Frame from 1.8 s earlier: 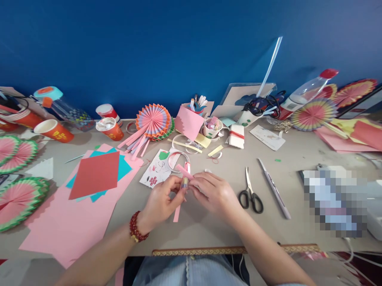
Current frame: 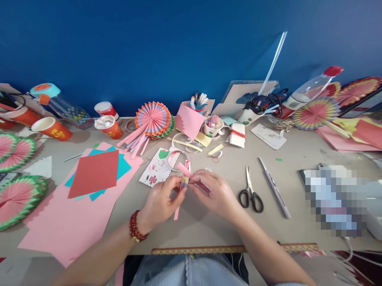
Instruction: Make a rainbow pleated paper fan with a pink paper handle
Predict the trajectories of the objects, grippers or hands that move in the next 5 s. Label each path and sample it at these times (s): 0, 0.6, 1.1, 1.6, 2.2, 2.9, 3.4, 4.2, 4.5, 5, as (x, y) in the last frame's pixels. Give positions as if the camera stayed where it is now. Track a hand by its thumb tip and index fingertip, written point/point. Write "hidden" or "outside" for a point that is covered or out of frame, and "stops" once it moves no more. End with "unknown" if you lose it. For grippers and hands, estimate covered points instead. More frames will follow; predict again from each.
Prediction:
pink paper handle strip: (193, 178) (194, 178) (194, 178) (192, 178) (193, 179) (192, 179) (193, 179) (192, 178) (209, 166) (208, 168)
right hand: (193, 184)/(191, 187) (193, 184)/(191, 187) (191, 184)/(190, 187) (191, 184)/(189, 186) (192, 185)/(190, 187) (192, 186)/(190, 188) (194, 184)/(191, 188) (195, 184)/(193, 190) (213, 175)/(211, 177) (209, 166)/(203, 168)

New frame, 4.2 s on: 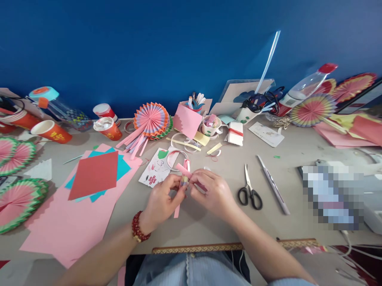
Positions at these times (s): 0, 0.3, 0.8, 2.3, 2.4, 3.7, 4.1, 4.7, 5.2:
rainbow pleated paper fan: (184, 180) (186, 178) (187, 176) (184, 173) (184, 173) (179, 189) (179, 192) (168, 185) (170, 179)
pink paper handle strip: (190, 176) (206, 164) (206, 167) (185, 178) (185, 178) (195, 198) (196, 201) (196, 189) (198, 184)
left hand: (184, 187)/(185, 183) (184, 184)/(184, 185) (182, 187)/(185, 183) (183, 185)/(184, 180) (184, 187)/(185, 182) (164, 192)/(179, 180) (171, 184)/(180, 174) (157, 172)/(166, 170) (160, 169)/(166, 167)
right hand: (193, 183)/(192, 188) (211, 173)/(209, 175) (207, 164)/(201, 167) (187, 188)/(182, 179) (187, 188)/(182, 177) (188, 199)/(179, 194) (185, 204)/(179, 197) (191, 194)/(182, 185) (199, 182)/(190, 174)

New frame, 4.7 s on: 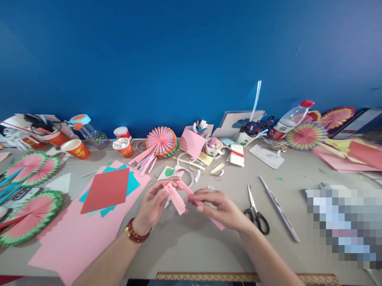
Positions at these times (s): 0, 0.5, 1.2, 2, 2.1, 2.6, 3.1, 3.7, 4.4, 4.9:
rainbow pleated paper fan: (177, 199) (178, 195) (186, 198) (186, 198) (186, 198) (184, 197) (185, 198) (182, 196) (181, 198) (183, 201)
pink paper handle strip: (201, 205) (203, 200) (205, 202) (194, 205) (194, 205) (193, 203) (193, 204) (190, 205) stops
left hand: (168, 187)/(175, 186) (170, 185)/(174, 183) (178, 191)/(179, 187) (179, 194)/(184, 189) (179, 194)/(184, 189) (180, 195)/(184, 189) (179, 195)/(183, 189) (176, 191)/(182, 187) (181, 193)/(184, 191) (176, 189)/(181, 191)
right hand: (197, 210)/(188, 200) (204, 198)/(196, 191) (201, 195)/(200, 200) (196, 202)/(198, 206) (196, 202)/(198, 206) (195, 201)/(198, 205) (194, 201)/(196, 205) (189, 200)/(191, 200) (183, 207)/(184, 200) (185, 207)/(184, 203)

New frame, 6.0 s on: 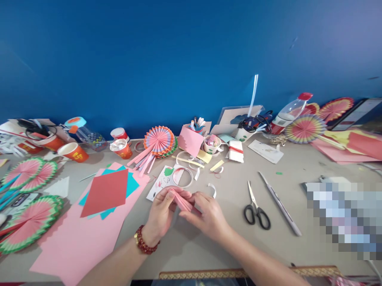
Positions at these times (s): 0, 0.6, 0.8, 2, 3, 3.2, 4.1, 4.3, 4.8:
rainbow pleated paper fan: (181, 200) (184, 197) (184, 201) (176, 184) (196, 189) (198, 183) (198, 178) (198, 177) (201, 172)
pink paper handle strip: (190, 207) (191, 206) (194, 213) (143, 174) (164, 176) (154, 179) (171, 156) (163, 163) hidden
left hand: (175, 190)/(180, 190) (180, 191)/(182, 182) (182, 200)/(181, 180) (164, 180)/(162, 181) (184, 190)/(181, 182) (182, 182)/(181, 177) (183, 175)/(180, 162) (155, 162)/(169, 158) (175, 174)/(180, 163)
right hand: (181, 212)/(187, 205) (182, 210)/(188, 201) (184, 211)/(187, 205) (198, 212)/(189, 198) (195, 198)/(192, 177) (200, 182)/(199, 179) (198, 174)/(193, 169) (199, 172)/(196, 168) (206, 165)/(204, 163)

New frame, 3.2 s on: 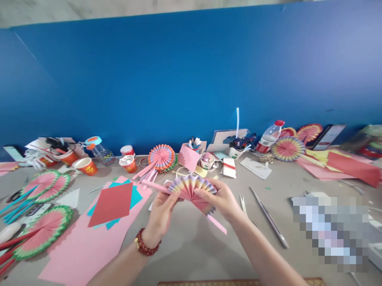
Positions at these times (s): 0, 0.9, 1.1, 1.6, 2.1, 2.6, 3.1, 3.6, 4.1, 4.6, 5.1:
rainbow pleated paper fan: (192, 191) (192, 188) (193, 186) (195, 183) (196, 177) (194, 176) (194, 176) (197, 184) (197, 188) (200, 202) (188, 187)
pink paper handle strip: (158, 188) (172, 169) (166, 175) hidden hidden hidden (166, 159) (174, 163) (162, 169) hidden hidden
left hand: (180, 191)/(179, 187) (181, 185)/(179, 174) (159, 174)/(170, 172) (175, 185)/(179, 175) (181, 196)/(178, 184) (194, 195)/(189, 180) (189, 194)/(192, 180) (183, 194)/(194, 186) (181, 187)/(184, 177) (185, 196)/(193, 176) (181, 188)/(175, 168)
right hand: (193, 190)/(194, 189) (192, 184)/(190, 181) (193, 183)/(192, 180) (198, 177)/(198, 176) (200, 170)/(201, 170) (199, 170)/(199, 169) (199, 171)/(200, 170) (201, 176)/(201, 173) (197, 179)/(197, 176) (192, 184)/(192, 180) (198, 172)/(198, 159)

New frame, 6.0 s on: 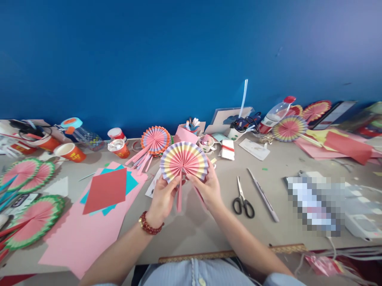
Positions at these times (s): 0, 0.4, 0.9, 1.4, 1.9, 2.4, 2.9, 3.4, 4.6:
pink paper handle strip: (180, 195) (184, 194) (186, 195) (189, 195) hidden hidden hidden hidden hidden
left hand: (180, 176)/(177, 166) (182, 176)/(184, 173) (182, 177)/(182, 173) (183, 179)/(180, 170) (184, 180)/(182, 173) (182, 180)/(180, 171) (181, 180)/(179, 173) stops
right hand: (189, 173)/(203, 153) (188, 174)/(205, 152) (189, 175)/(187, 172) (187, 169)/(190, 178) (185, 172)/(184, 175) (187, 175)/(181, 174) (189, 185)/(180, 173) (189, 179)/(185, 175) (188, 177)/(186, 180)

